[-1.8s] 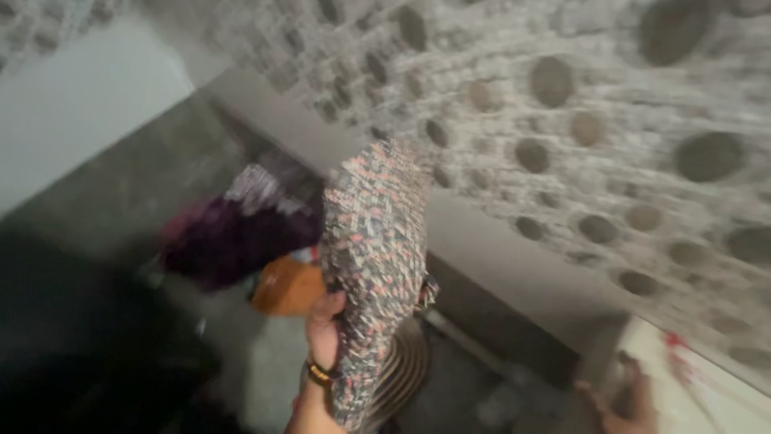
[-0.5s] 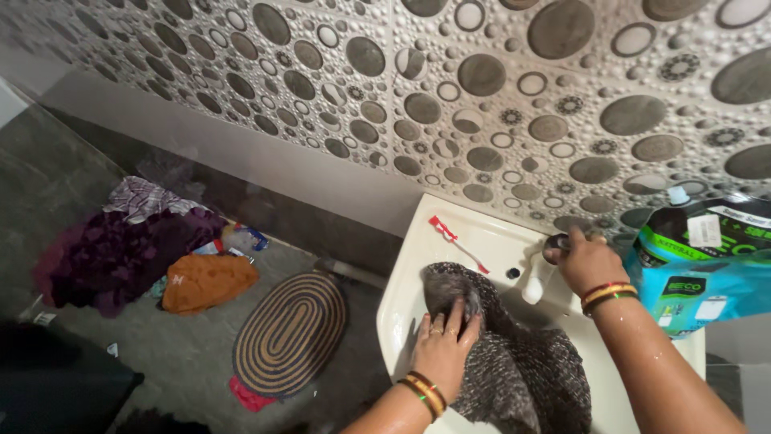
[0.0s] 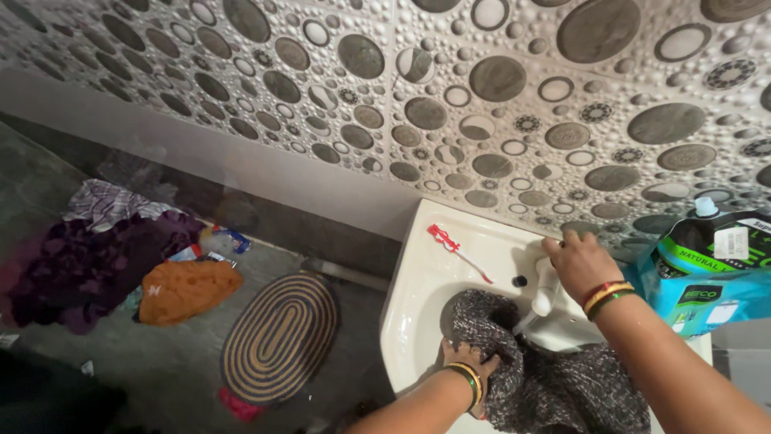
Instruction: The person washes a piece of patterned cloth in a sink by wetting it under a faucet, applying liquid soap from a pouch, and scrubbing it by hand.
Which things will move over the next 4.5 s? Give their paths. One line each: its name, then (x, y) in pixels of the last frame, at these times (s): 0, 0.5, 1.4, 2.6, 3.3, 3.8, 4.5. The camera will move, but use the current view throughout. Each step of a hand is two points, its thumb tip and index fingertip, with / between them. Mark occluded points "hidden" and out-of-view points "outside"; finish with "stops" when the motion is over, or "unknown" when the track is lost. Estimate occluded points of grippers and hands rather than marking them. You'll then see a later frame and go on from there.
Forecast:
dark speckled patterned cloth: (536, 374) (507, 361) (538, 380) (540, 370) (521, 367) stops
blue, green and black liquid soap pouch: (711, 275) (711, 275) (711, 275) (711, 275) (738, 342) (750, 431) (715, 430)
red and white toothbrush: (459, 253) (467, 233) (479, 241) stops
left hand: (480, 421)/(494, 355) (492, 394)/(481, 363) (508, 284)/(504, 266) (514, 378)/(509, 334) (484, 388)/(497, 338) (482, 408)/(515, 355) (479, 404)/(510, 347)
right hand: (558, 259)/(550, 245) (493, 248)/(495, 240) (455, 416)/(502, 376) (673, 343)/(730, 347) outside outside outside

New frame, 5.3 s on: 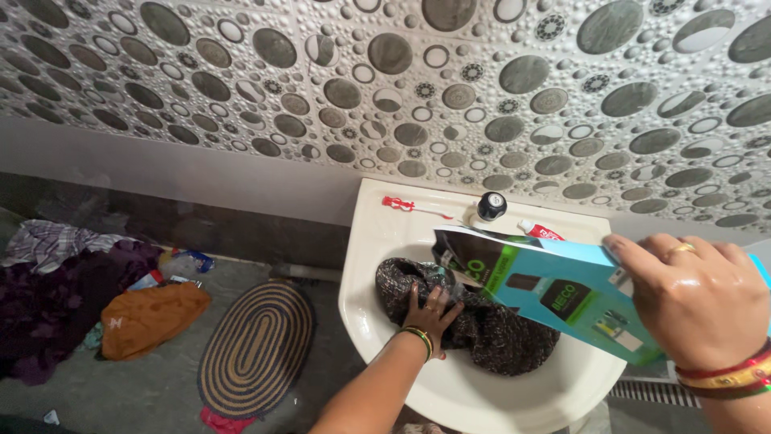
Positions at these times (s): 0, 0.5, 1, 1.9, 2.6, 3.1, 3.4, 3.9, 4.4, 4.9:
dark speckled patterned cloth: (476, 323) (472, 316) (473, 314) (459, 318) (472, 322) (462, 323) (452, 326) (464, 325) (460, 328) (457, 315)
blue, green and black liquid soap pouch: (554, 289) (635, 333) (662, 332) (609, 193) (596, 189) stops
left hand: (445, 359)/(461, 303) (457, 352)/(457, 303) (486, 328)/(472, 291) (503, 331)/(510, 310) (467, 337)/(483, 308) (396, 321)/(400, 272) (427, 310)/(419, 293) (467, 353)/(470, 313) (451, 284)/(443, 289) (451, 365)/(447, 308)
right hand: (638, 261)/(611, 243) (734, 335)/(711, 319) (725, 345)/(724, 334) (628, 218)/(624, 219) (613, 243)/(638, 237) (510, 320)/(531, 295) (483, 305)/(480, 300) (470, 344)/(469, 315) (474, 298)/(473, 300) (448, 325)/(444, 295)

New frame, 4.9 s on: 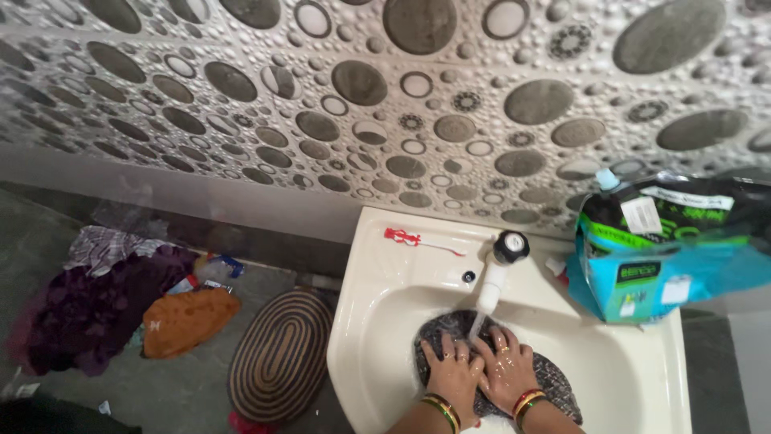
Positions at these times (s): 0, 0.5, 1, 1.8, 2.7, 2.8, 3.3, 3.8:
dark speckled patterned cloth: (488, 362) (492, 369) (466, 358) (483, 362) (486, 366) (485, 373) (481, 374) (475, 383)
left hand: (474, 423)/(475, 353) (486, 349)/(474, 337) (475, 412)/(458, 341) (474, 371)/(470, 339) (475, 417)/(478, 371) outside/(480, 383) (478, 412)/(478, 351) (463, 425)/(476, 373)
right hand: (477, 371)/(474, 335) (516, 383)/(522, 333) (461, 347)/(489, 329) (502, 331)/(516, 325) (515, 357)/(514, 328) (489, 372)/(499, 342) (490, 368)/(498, 352) (492, 400)/(492, 371)

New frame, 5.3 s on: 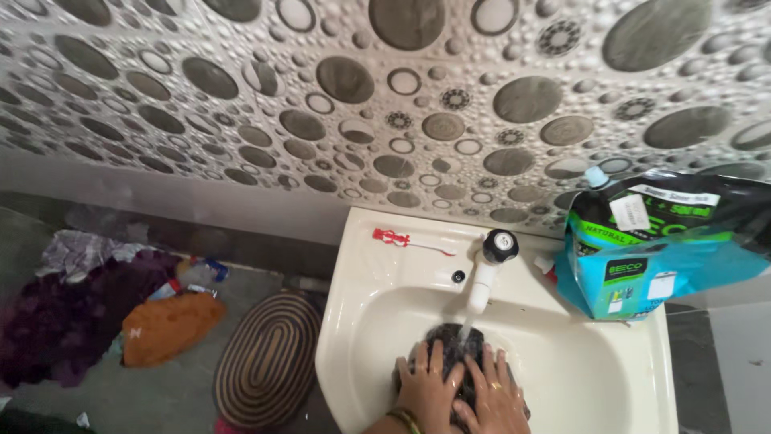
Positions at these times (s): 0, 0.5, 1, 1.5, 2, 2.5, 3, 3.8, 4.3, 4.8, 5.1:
dark speckled patterned cloth: (460, 374) (467, 373) (463, 376) (468, 373) (473, 377) (471, 392) (472, 394) (475, 392) (469, 371) (460, 368) (485, 399)
left hand: (460, 404)/(462, 359) (479, 393)/(460, 334) (487, 351)/(453, 322) (481, 398)/(461, 376) (472, 360)/(461, 333) (492, 432)/(465, 368) (480, 348)/(456, 339) outside/(489, 386) (486, 355)/(462, 350) (456, 328)/(444, 328) outside/(482, 374)
right hand: (457, 403)/(472, 363) (474, 348)/(482, 342) (477, 344)/(484, 326) (484, 397)/(499, 347) (475, 367)/(488, 349) (487, 433)/(488, 369) (475, 367)/(488, 351) outside/(494, 361) (476, 375)/(486, 367) (484, 342)/(480, 327) outside/(504, 404)

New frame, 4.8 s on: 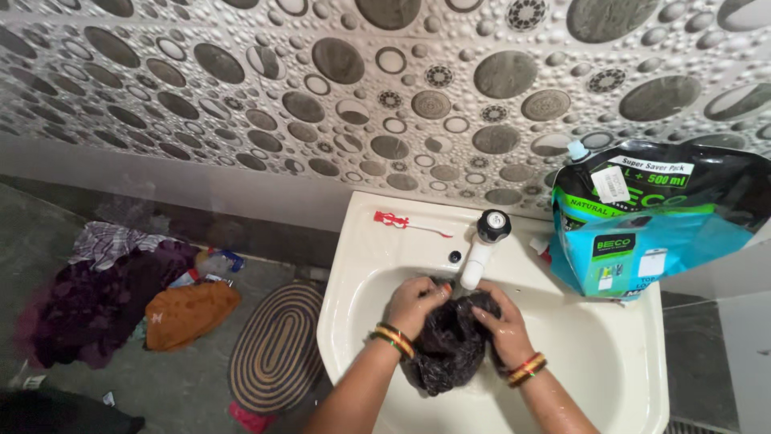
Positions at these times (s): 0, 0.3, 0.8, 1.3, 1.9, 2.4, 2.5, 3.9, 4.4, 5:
dark speckled patterned cloth: (453, 340) (477, 371) (468, 356) (470, 353) (476, 360) (475, 365) (477, 363) (465, 345) (464, 354) (463, 335)
left hand: (449, 301)/(438, 303) (470, 421)/(474, 347) (464, 401)/(471, 332) (456, 317)/(454, 291) (469, 394)/(460, 350) (483, 345)/(476, 313) (485, 338)/(476, 308) (446, 403)/(446, 321) (448, 367)/(450, 330) (426, 329)/(419, 311)
right hand: (476, 316)/(474, 302) (484, 412)/(496, 377) (461, 386)/(476, 335) (504, 323)/(515, 319) (468, 351)/(475, 322) (494, 335)/(500, 330) (493, 327)/(497, 323) (486, 369)/(494, 317) (495, 340)/(485, 326) (555, 340)/(541, 327)

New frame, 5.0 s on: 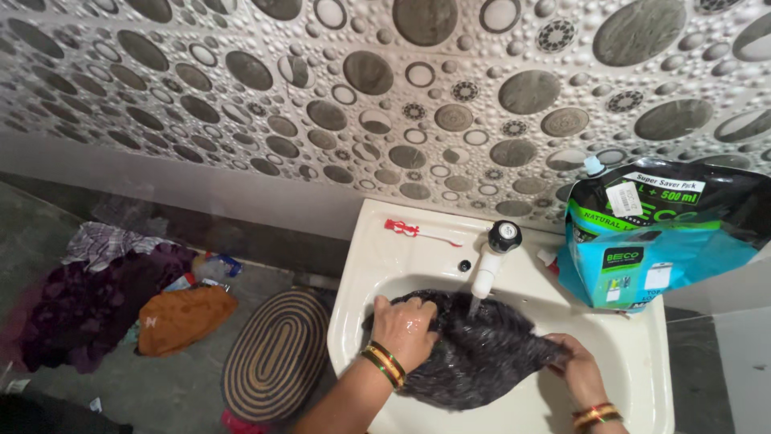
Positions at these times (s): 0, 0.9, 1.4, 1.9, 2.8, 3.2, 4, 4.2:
dark speckled patterned cloth: (470, 347) (464, 363) (473, 366) (467, 360) (467, 358) (460, 369) (469, 372) (467, 372)
left hand: (437, 340)/(430, 323) (486, 426)/(480, 343) (475, 394)/(471, 341) (466, 371)/(433, 300) (468, 401)/(455, 346) (456, 409)/(470, 361) (463, 420)/(454, 356) (455, 424)/(458, 343)
right hand: (559, 354)/(545, 340) (482, 402)/(490, 360) (466, 387)/(479, 345) (470, 365)/(501, 327) (476, 366)/(489, 323) (453, 411)/(473, 347) (468, 414)/(483, 358) (460, 418)/(487, 337)

